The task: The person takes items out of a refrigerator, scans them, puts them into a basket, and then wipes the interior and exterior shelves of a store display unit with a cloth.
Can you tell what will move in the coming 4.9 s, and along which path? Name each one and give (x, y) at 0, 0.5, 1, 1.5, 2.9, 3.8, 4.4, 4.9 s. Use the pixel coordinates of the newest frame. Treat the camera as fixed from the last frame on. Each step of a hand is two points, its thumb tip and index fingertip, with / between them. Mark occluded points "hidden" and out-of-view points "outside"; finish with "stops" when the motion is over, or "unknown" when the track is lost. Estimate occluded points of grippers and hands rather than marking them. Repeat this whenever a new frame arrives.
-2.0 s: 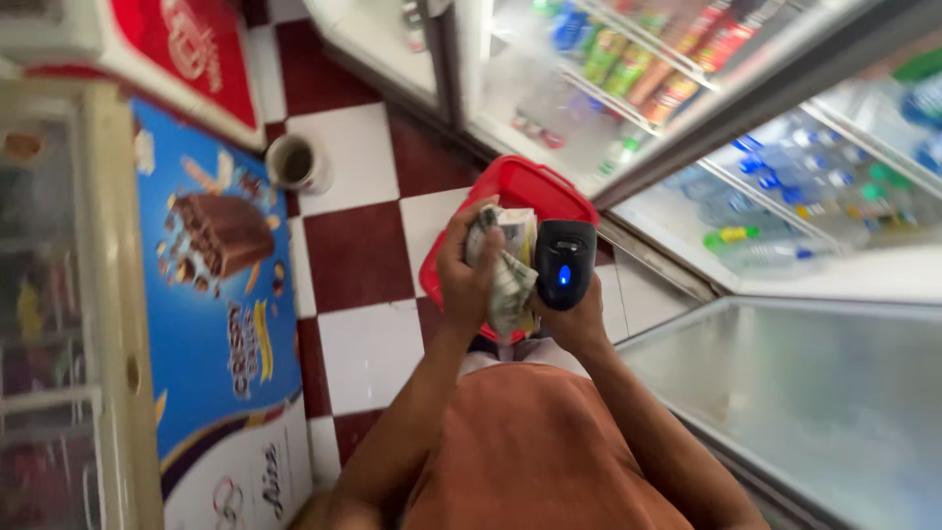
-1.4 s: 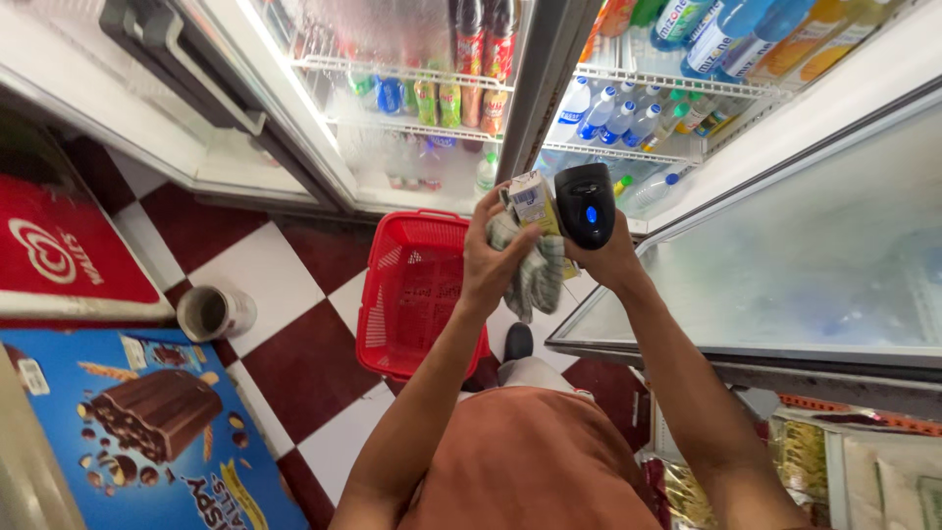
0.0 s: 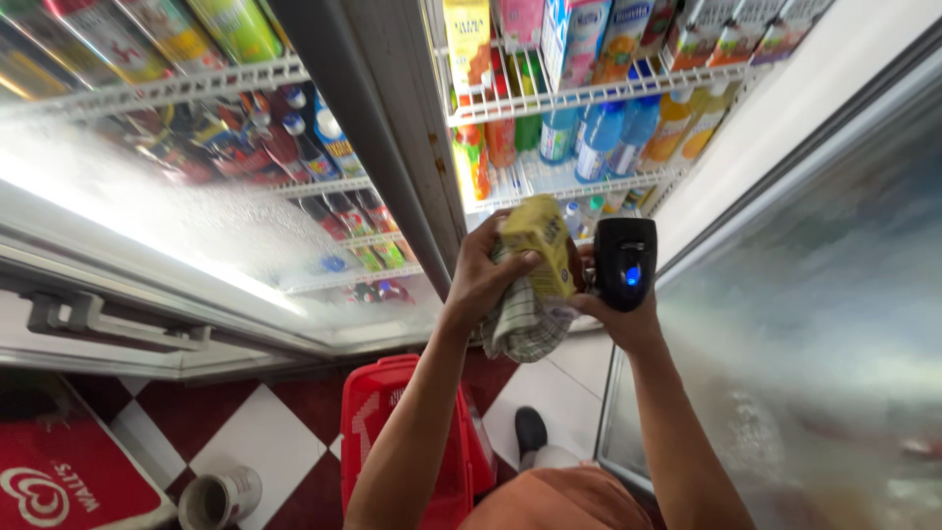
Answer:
yellow milk carton: (539, 246) (540, 133) (484, 53) (476, 53) (468, 53) (468, 53) hidden hidden
black barcode scanner: (624, 262) (599, 135) (533, 54) (524, 58) outside (561, 389) (491, 271) (465, 402)
green and white checkered cloth: (521, 321) (499, 210) (516, 188) (516, 185) outside (492, 450) (464, 366) (402, 529)
glass refrigerator door: (810, 368) (810, 368) (810, 368) (810, 368) (858, 301) (674, 153) (637, 133) (528, 209)
left hand: (537, 258)/(530, 223) (521, 150)/(506, 120) (517, 126)/(456, 70) (511, 119)/(448, 76) outside/(688, 510) (503, 374)/(477, 324) (461, 300)/(438, 261) (373, 478)/(355, 473)
right hand: (574, 303)/(586, 259) (545, 182)/(549, 143) (491, 83)/(500, 58) (494, 94)/(491, 78) outside (524, 405)/(538, 374) (460, 289)/(466, 285) (451, 426)/(461, 425)

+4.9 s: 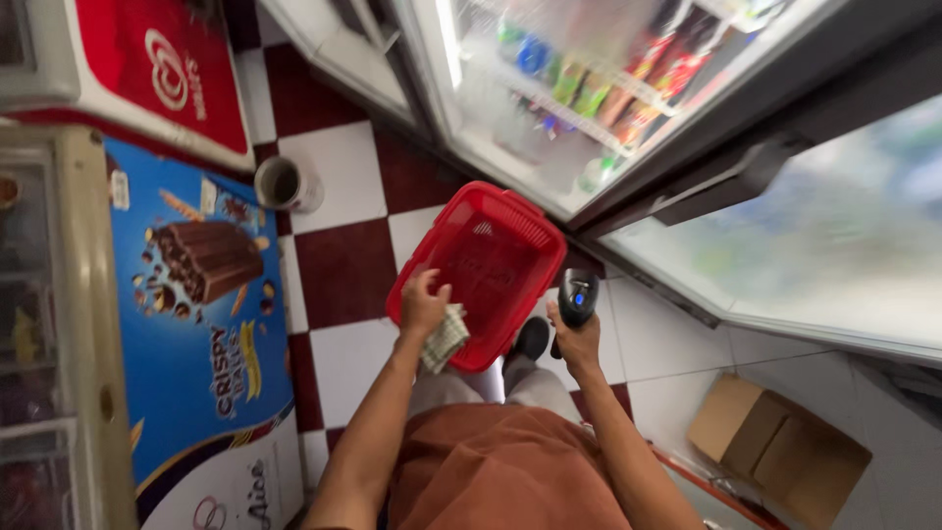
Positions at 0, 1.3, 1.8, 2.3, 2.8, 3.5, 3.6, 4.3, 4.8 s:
black barcode scanner: (577, 296) (538, 439) outside outside outside outside outside (592, 456) (530, 379)
green and white checkered cloth: (445, 337) (418, 388) (489, 464) (545, 468) (587, 453) (625, 477) (636, 486) (570, 433) (498, 377)
red plastic basket: (478, 275) (528, 332) (600, 463) (626, 493) (652, 491) (668, 505) (674, 513) (692, 517) (692, 517)
left hand: (449, 284)/(436, 267) (442, 346)/(442, 347) (531, 439)/(534, 438) (590, 457)/(588, 449) (630, 453)/(629, 447) (659, 475)/(669, 461) (674, 493)/(687, 482) (585, 428)/(581, 422) (499, 354)/(507, 357)
right hand: (550, 304)/(555, 309) (517, 423)/(528, 435) outside outside (597, 525)/outside (626, 523)/outside (631, 527)/outside (581, 446)/(575, 446) (503, 379)/(510, 371)

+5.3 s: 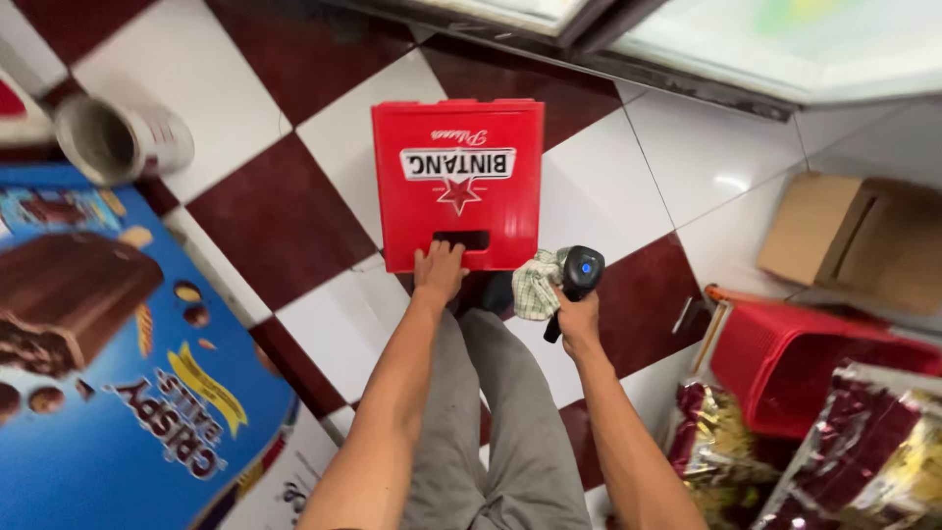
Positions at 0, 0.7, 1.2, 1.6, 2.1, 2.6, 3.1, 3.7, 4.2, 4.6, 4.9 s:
black barcode scanner: (581, 272) (396, 293) (301, 347) (243, 384) (120, 529) outside outside outside outside stops
green and white checkered cloth: (537, 287) (376, 339) (293, 395) (251, 427) outside outside outside outside stops
red Bintang crate: (458, 184) (361, 281) (276, 335) (240, 383) stops
left hand: (467, 272)/(460, 249) (362, 364)/(359, 352) (301, 394)/(302, 389) (227, 419)/(237, 402) outside outside outside outside outside outside outside
right hand: (547, 281)/(557, 271) (382, 329)/(381, 314) (295, 384)/(291, 370) (245, 426)/(241, 413) outside outside outside outside outside outside outside

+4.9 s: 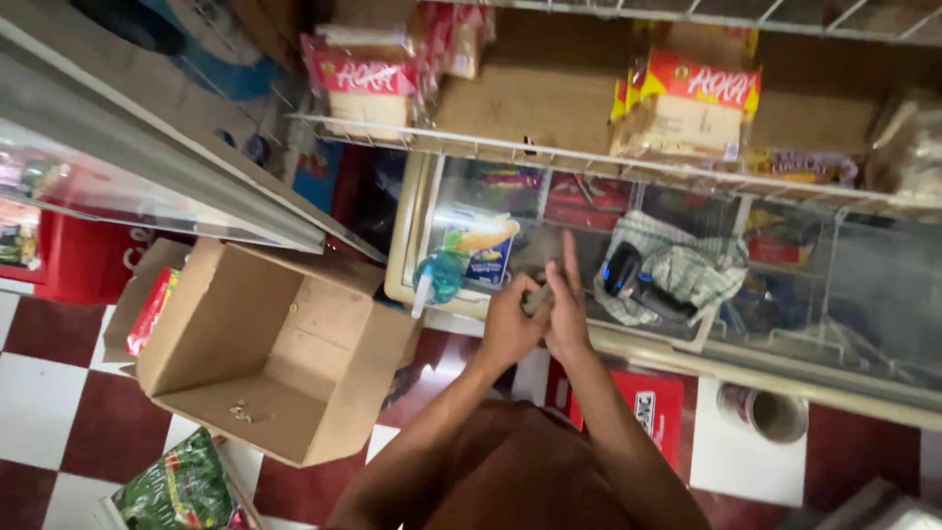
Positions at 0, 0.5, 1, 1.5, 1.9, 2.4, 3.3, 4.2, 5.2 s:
gray-green wiping cloth: (539, 268) (536, 196) outside outside outside outside (746, 35) (844, 29) outside
left hand: (550, 300)/(536, 291) (504, 270)/(509, 247) (249, 38)/outside (247, 42)/outside (273, 21)/outside (409, 32)/outside (511, 30)/outside (613, 68)/outside (813, 106)/(889, 4)
right hand: (551, 269)/(560, 239) (539, 215)/(558, 160) (288, 19)/outside (299, 16)/outside (394, 38)/outside (507, 49)/outside (717, 58)/outside (858, 56)/outside outside

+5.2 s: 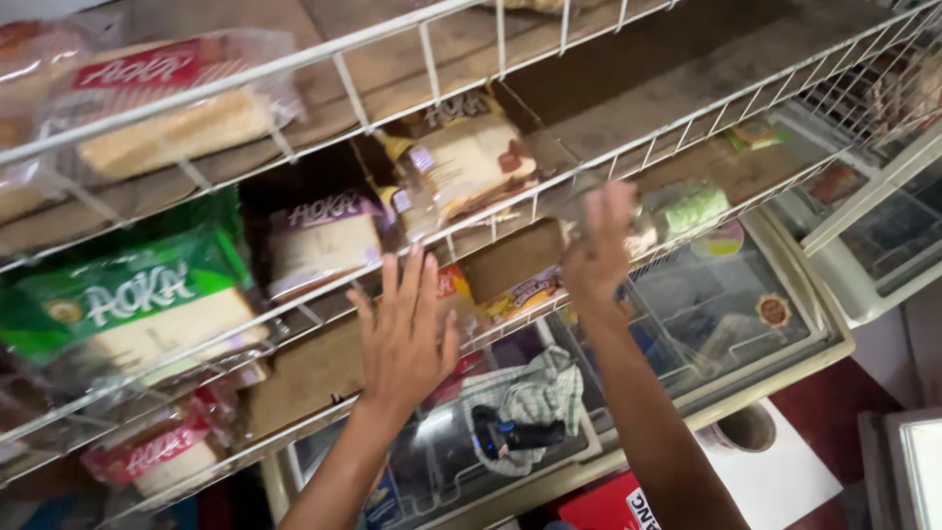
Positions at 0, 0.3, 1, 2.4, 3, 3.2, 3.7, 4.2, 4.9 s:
gray-green wiping cloth: (581, 203) (555, 187) (631, 170) (684, 130) (709, 115) (663, 162) (734, 122) (726, 135) (899, 45)
left hand: (451, 313)/(427, 260) (538, 279)/(533, 226) (576, 240)/(572, 181) (595, 243)/(595, 170) (598, 236)/(601, 166) (626, 223)/(630, 152) (663, 215)/(655, 135) (661, 212)/(656, 138) (816, 120)/(815, 51)
right hand: (604, 223)/(595, 186) (577, 223)/(566, 199) (652, 181)/(644, 155) (662, 163)/(694, 117) (708, 144)/(739, 105) (645, 169)/(667, 142) (725, 128)/(744, 114) (732, 134)/(748, 119) (902, 35)/(925, 26)

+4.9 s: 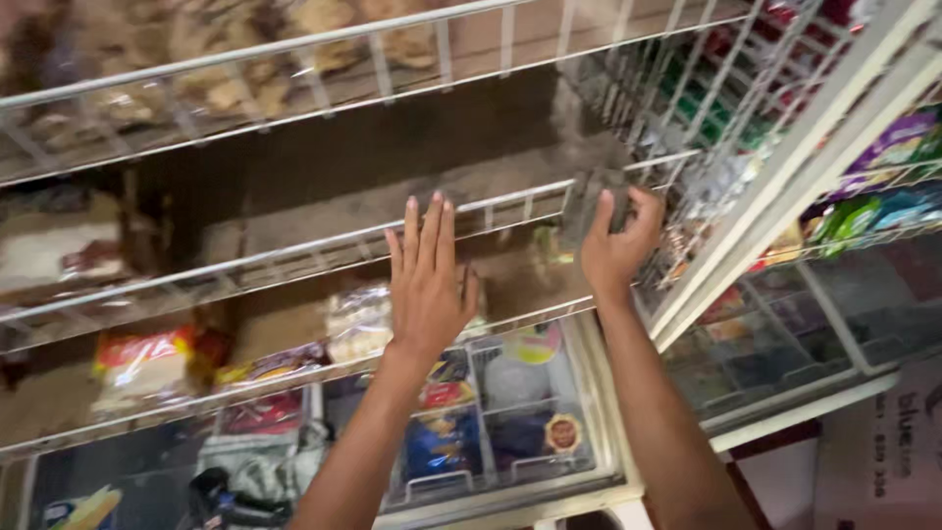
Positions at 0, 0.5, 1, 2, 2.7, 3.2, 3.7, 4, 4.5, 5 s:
gray-green wiping cloth: (596, 206) (602, 211) (534, 209) (656, 188) (608, 214) outside outside (583, 13) outside (440, 52)
left hand: (469, 268)/(444, 204) (511, 255)/(509, 190) (512, 259)/(507, 192) (533, 255)/(514, 185) (542, 244)/(542, 183) (477, 95)/(447, 2) (462, 100)/outside (459, 105)/outside (466, 104)/(446, 1) (395, 137)/(341, 41)
right hand: (598, 197)/(619, 193) (609, 202)/(611, 170) (551, 226)/(542, 196) (652, 196)/(665, 158) (618, 200)/(630, 170) outside outside (535, 24)/outside outside (472, 81)/(458, 2)

